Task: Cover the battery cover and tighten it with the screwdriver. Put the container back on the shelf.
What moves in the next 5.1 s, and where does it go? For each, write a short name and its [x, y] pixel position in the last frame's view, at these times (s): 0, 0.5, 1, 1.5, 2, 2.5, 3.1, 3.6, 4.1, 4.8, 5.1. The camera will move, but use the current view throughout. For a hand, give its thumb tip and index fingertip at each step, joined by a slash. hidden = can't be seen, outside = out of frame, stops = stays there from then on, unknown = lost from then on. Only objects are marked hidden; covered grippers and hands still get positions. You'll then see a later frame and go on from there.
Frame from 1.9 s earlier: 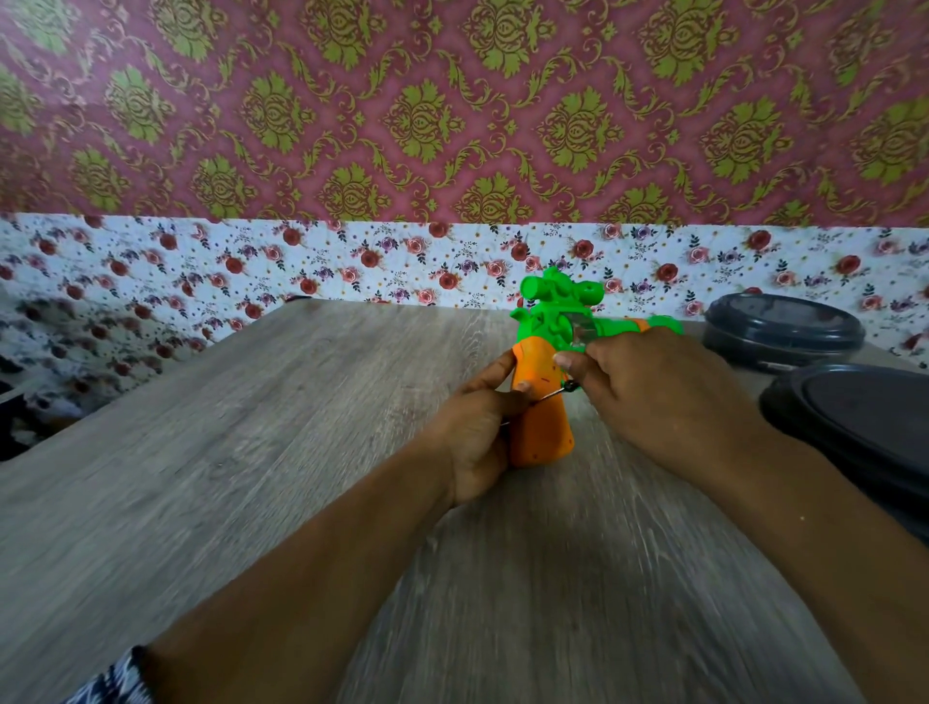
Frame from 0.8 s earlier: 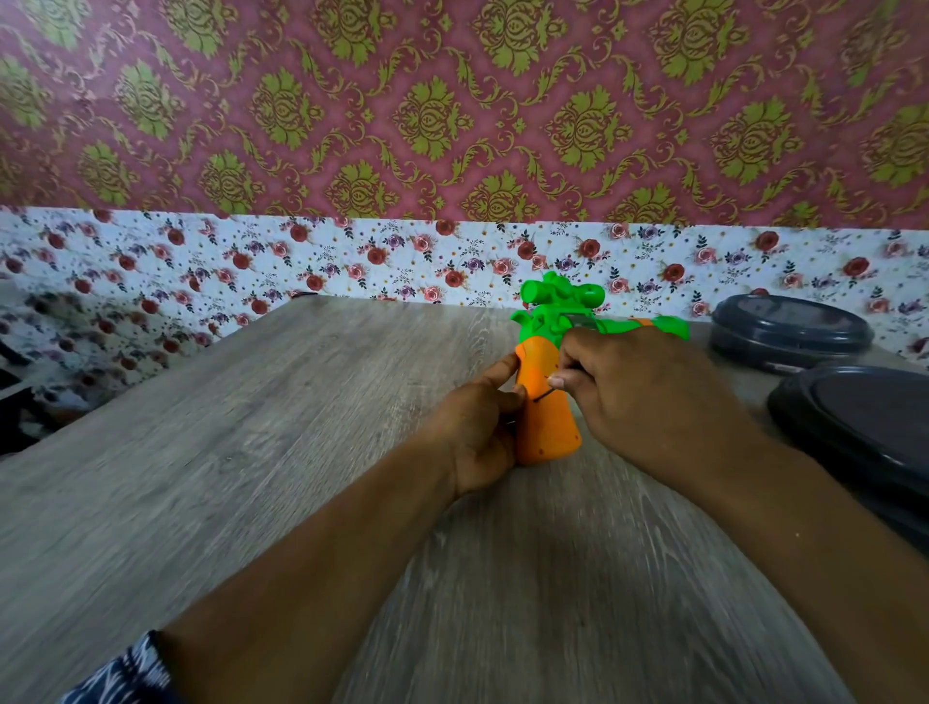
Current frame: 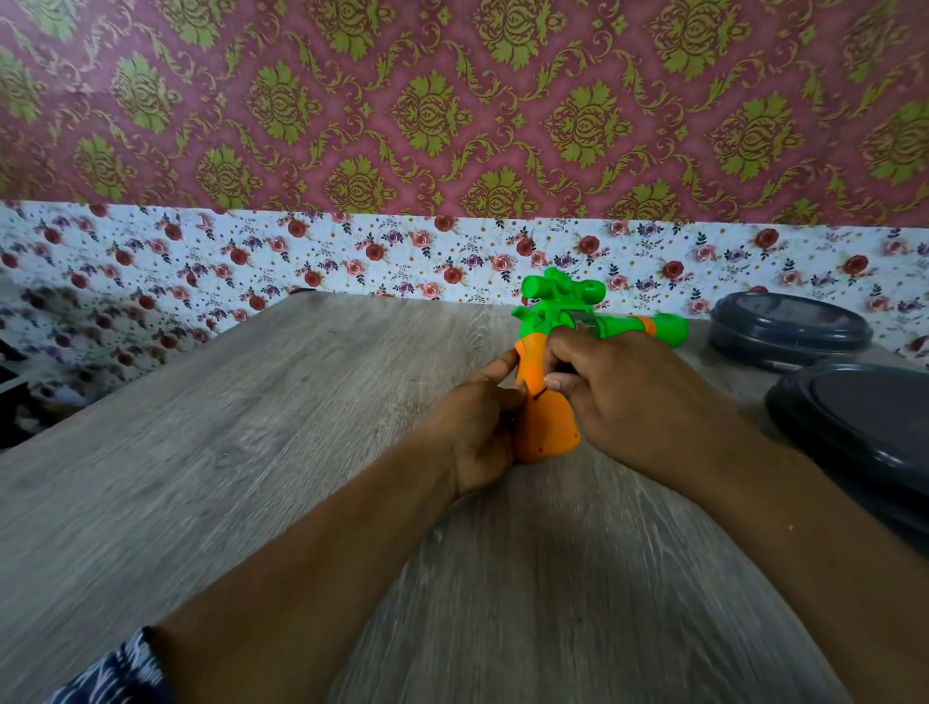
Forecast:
green and orange toy gun: [555, 325] [557, 329] [553, 326] [553, 330] [546, 332] [533, 349] [499, 362] stops
small black-handled screwdriver: [549, 386] [555, 391] [552, 388] [552, 388] [613, 344] hidden hidden hidden hidden hidden hidden
left hand: [522, 389]/[532, 348] [521, 385]/[526, 350] [523, 389]/[526, 350] [523, 385]/[535, 353] [516, 389]/[524, 357] [490, 392]/[504, 385] [465, 382]/[442, 402] [609, 442]/[605, 407] [627, 475]/[615, 445] [616, 489]/[605, 476] [622, 497]/[605, 496]
right hand: [536, 372]/[551, 377] [537, 355]/[597, 392] [545, 377]/[550, 373] [535, 366]/[558, 373] [591, 325]/[572, 333] [480, 444]/[516, 388] [478, 457]/[493, 390] [658, 452]/[620, 413] [690, 476]/[655, 455] [700, 516]/[664, 460] [701, 483]/[671, 493]

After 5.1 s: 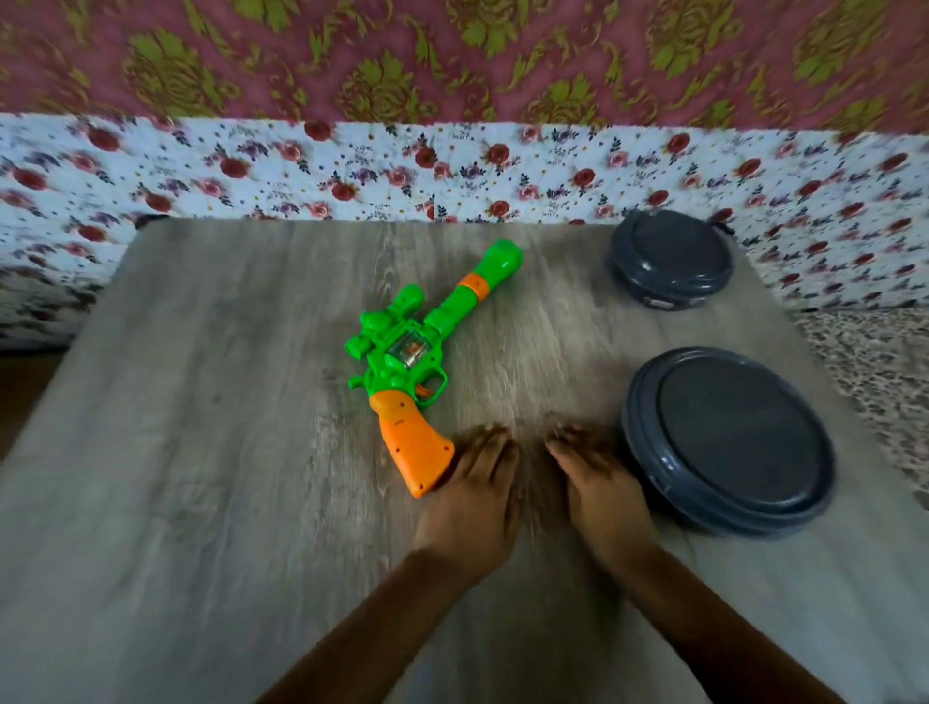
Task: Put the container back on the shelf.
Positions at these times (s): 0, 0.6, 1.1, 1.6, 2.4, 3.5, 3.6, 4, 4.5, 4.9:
small black-handled screwdriver: hidden [740, 402] [815, 410] [817, 421] hidden hidden hidden hidden hidden hidden
small round grey lidded container: [671, 258] [671, 258] [671, 258] [665, 258] [542, 260] outside outside outside outside outside
large round grey lidded container: [729, 440] [729, 440] [716, 446] [713, 444] [672, 454] [250, 428] [181, 452] outside outside outside
left hand: [516, 500]/[505, 475] [529, 488]/[523, 423] [616, 336]/[594, 322] [670, 255]/[652, 276] [518, 297]/[518, 289] outside outside outside unknown
right hand: [570, 477]/[552, 466] [713, 400]/[712, 433] [803, 393]/[790, 413] [797, 394]/[790, 428] [783, 438]/[760, 477] [341, 367]/[340, 413] [271, 378]/[286, 431] outside outside outside

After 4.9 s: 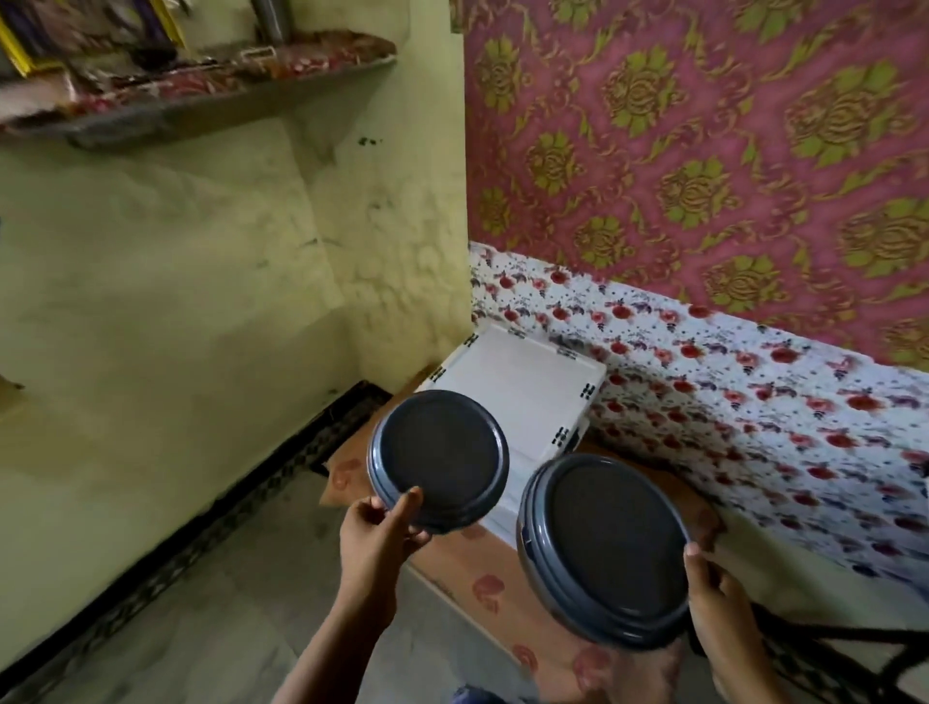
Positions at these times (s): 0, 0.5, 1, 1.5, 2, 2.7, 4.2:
small black-handled screwdriver: hidden hidden hidden hidden hidden [486, 538] [441, 362]
small round grey lidded container: [438, 459] [490, 382] [508, 376] stops
large round grey lidded container: [605, 549] [513, 462] [430, 454] [400, 423] [439, 414] [421, 395] [421, 395]
left hand: [414, 490]/[410, 508] [474, 390]/[467, 403] [451, 408]/[454, 408] [414, 477]/[413, 483] [452, 455]/[450, 452] [390, 436]/[398, 425] [395, 422]/[414, 383]
right hand: [685, 537]/[675, 563] [620, 488]/[616, 520] [544, 531]/[532, 555] [497, 526]/[480, 538] [504, 509]/[502, 492] [481, 527]/[468, 530] [423, 387]/[444, 366]

